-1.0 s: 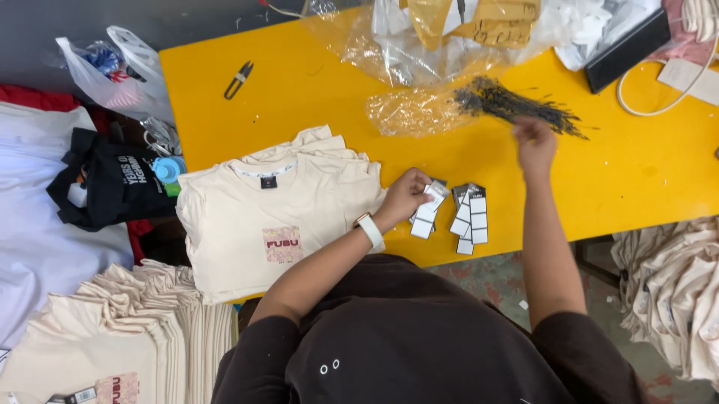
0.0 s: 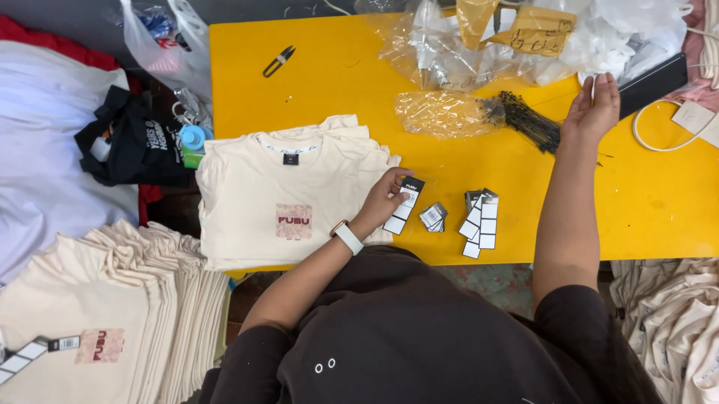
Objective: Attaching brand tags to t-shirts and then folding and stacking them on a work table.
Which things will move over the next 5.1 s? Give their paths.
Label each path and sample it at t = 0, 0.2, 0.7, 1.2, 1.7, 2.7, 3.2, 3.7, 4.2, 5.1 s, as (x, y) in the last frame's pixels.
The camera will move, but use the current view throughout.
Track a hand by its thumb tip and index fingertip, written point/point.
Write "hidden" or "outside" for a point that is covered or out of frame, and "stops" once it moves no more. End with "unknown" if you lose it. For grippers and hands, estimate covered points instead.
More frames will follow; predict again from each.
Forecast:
black and white hang tag set: (403, 205) (390, 207) (381, 217) (379, 212) (372, 211) (274, 212) (280, 209) (284, 210) (284, 210) (276, 199)
thin black string fastener: hidden hidden hidden hidden (383, 197) (283, 214) (290, 172) (286, 163) (284, 160) (271, 158)
left hand: (407, 194)/(413, 173) (393, 197)/(398, 177) (383, 209)/(387, 189) (378, 204)/(381, 182) (369, 199)/(369, 181) (278, 215)/(288, 214) (277, 199)/(275, 185) (285, 160)/(285, 164) (287, 160)/(287, 163) (320, 201)/(322, 204)
right hand: (603, 77)/(611, 75) (612, 71)/(627, 61) (593, 76)/(603, 70) (584, 82)/(592, 79) (389, 192)/(386, 194) (300, 215)/(295, 208) (306, 157)/(311, 156) (297, 165)/(299, 153) (291, 170)/(290, 152) (280, 163)/(280, 156)

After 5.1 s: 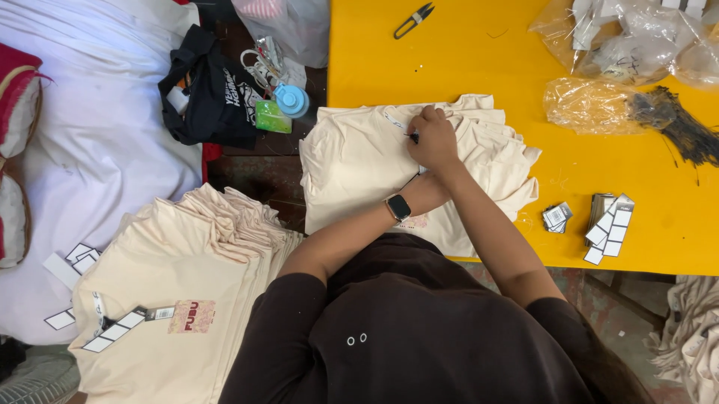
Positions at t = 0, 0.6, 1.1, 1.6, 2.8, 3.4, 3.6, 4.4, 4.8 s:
black and white hang tag set: (410, 183) (411, 175) (409, 171) (408, 173) (409, 185) (422, 190) (438, 220) outside (370, 351)
cream FUBU t-shirt: (410, 183) (410, 183) (410, 183) (410, 183) (409, 188) (418, 190) (446, 216) (331, 362) (357, 332)
thin black string fastener: (418, 138) (412, 136) (410, 135) (408, 137) (405, 158) (413, 162) hidden hidden hidden
left hand: (446, 188)/(448, 191) (407, 140)/(406, 139) (405, 138)/(405, 140) (402, 140)/(406, 146) (298, 207)/(302, 205) (322, 236)/(317, 247) (310, 266)/(306, 279) outside outside
right hand: (410, 142)/(413, 134) (411, 133)/(411, 120) (413, 133)/(414, 122) (406, 139)/(407, 131) (502, 237)/(509, 245) (524, 235)/(531, 240) (608, 219)/(614, 228) (442, 260)/(431, 252) (422, 285)/(423, 278)

